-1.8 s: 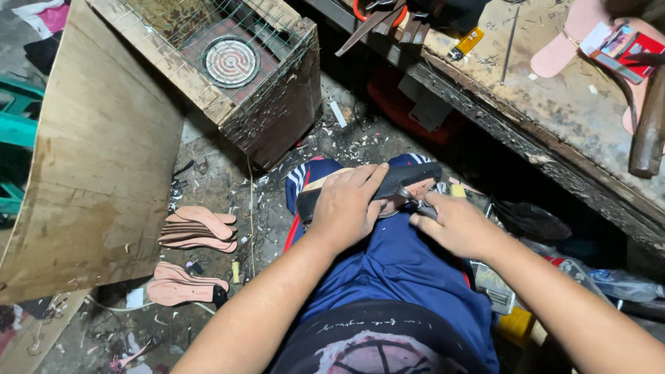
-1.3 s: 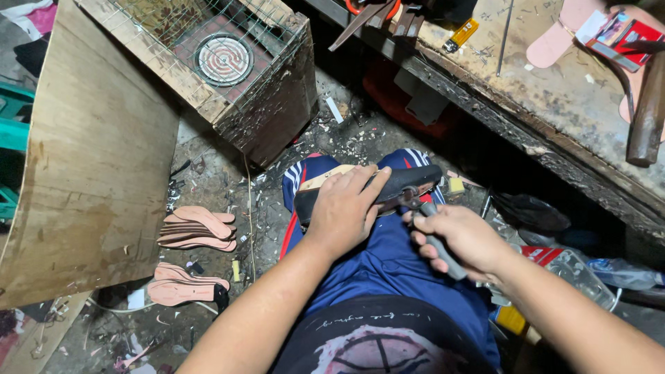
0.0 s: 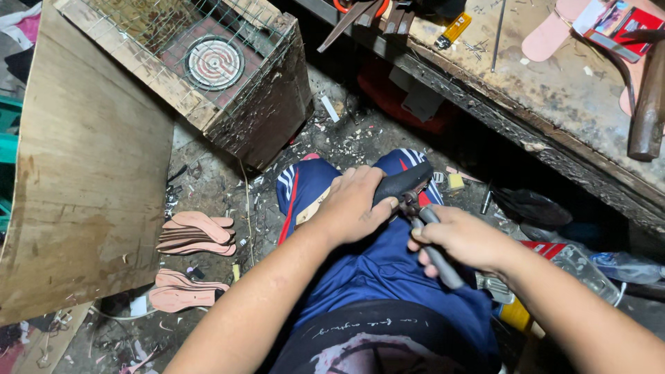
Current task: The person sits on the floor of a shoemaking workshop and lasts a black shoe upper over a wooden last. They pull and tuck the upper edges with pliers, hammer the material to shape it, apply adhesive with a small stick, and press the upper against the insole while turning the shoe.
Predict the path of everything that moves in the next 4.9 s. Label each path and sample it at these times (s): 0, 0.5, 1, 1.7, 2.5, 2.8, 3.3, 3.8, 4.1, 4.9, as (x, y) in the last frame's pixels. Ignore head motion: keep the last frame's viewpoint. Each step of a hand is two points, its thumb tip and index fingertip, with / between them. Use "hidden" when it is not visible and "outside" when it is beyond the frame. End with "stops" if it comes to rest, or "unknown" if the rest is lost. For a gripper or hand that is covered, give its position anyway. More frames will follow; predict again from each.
black shoe upper on wooden last: (384, 190) (387, 191) (396, 184) (375, 197) (379, 193) (378, 193) (382, 184) (384, 183) (388, 186) (368, 191)
gray-handled metal pliers: (429, 243) (424, 215) (408, 243) (379, 232) (383, 229) (390, 224) (400, 214) (401, 210) (415, 273) (432, 277)
wooden-handled cobbler's hammer: (650, 96) (650, 96) (650, 96) (650, 96) (650, 96) (650, 96) (650, 96) (650, 96) (650, 96) (644, 126)
left hand: (391, 206)/(382, 182) (398, 195)/(388, 178) (400, 189)/(377, 179) (345, 239)/(351, 191) (361, 221)/(355, 181) (363, 220)/(354, 181) (373, 208)/(353, 185) (379, 200)/(364, 170) (383, 188)/(364, 170) (330, 217)/(318, 189)
right hand: (420, 232)/(420, 242) (419, 230)/(426, 210) (417, 258)/(411, 214) (382, 248)/(395, 221) (400, 239)/(406, 234) (406, 236)/(410, 228) (413, 224)/(419, 218) (413, 221)/(423, 215) (415, 279)/(418, 238) (613, 116)/(630, 117)

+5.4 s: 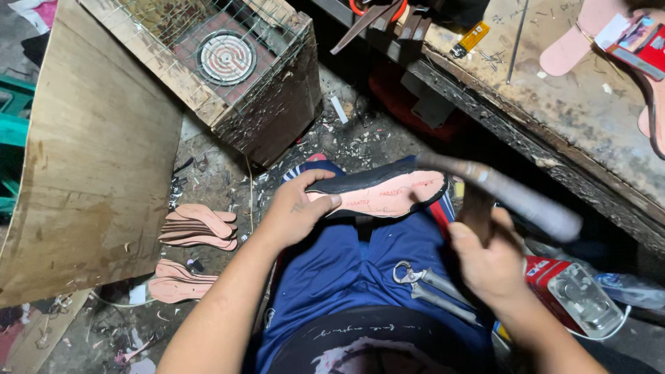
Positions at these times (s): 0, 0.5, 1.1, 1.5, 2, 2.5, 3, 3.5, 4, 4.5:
black shoe upper on wooden last: (376, 192) (374, 194) (374, 194) (372, 197) (368, 202) (373, 203) (366, 207) (359, 210) (389, 199) (354, 192)
wooden-handled cobbler's hammer: (480, 206) (408, 207) (448, 208) (445, 207) (440, 203) (369, 225) (460, 219) (416, 206) (596, 143) (599, 153)
left hand: (336, 202)/(336, 180) (339, 204)/(337, 181) (337, 205)/(335, 181) (336, 213)/(331, 186) (337, 228)/(330, 194) (337, 237)/(331, 193) (325, 235)/(340, 201) (333, 242)/(335, 198) (413, 199)/(402, 170) (331, 199)/(311, 167)
right hand: (445, 230)/(447, 223) (416, 235)/(427, 208) (455, 225)/(470, 212) (444, 227)/(461, 217) (455, 236)/(458, 193) (400, 255)/(401, 214) (473, 254)/(486, 210) (436, 231)/(443, 189) (586, 168)/(615, 142) (390, 203)/(394, 179)

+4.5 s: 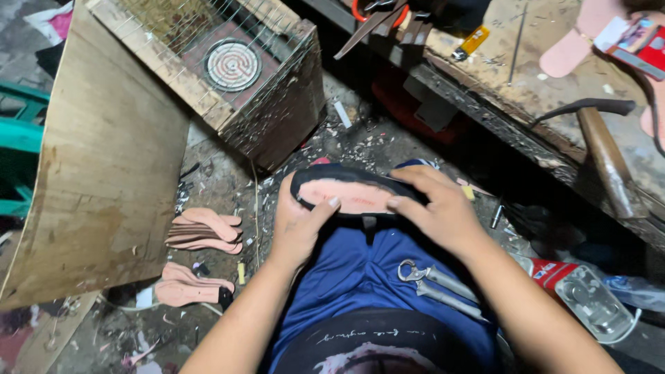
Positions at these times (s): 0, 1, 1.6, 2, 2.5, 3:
gray-handled metal pliers: (439, 287) (414, 274) (374, 247) (366, 247) (366, 227) (366, 239)
left hand: (335, 199)/(315, 169) (339, 208)/(330, 192) (339, 247)/(324, 204) (340, 246)/(325, 197) (340, 225)/(345, 188) (350, 241)/(351, 197)
right hand: (394, 203)/(398, 180) (411, 291)/(423, 249) (374, 267)/(373, 235) (367, 260)/(364, 233) (364, 243)/(361, 220) (373, 259)/(371, 228)

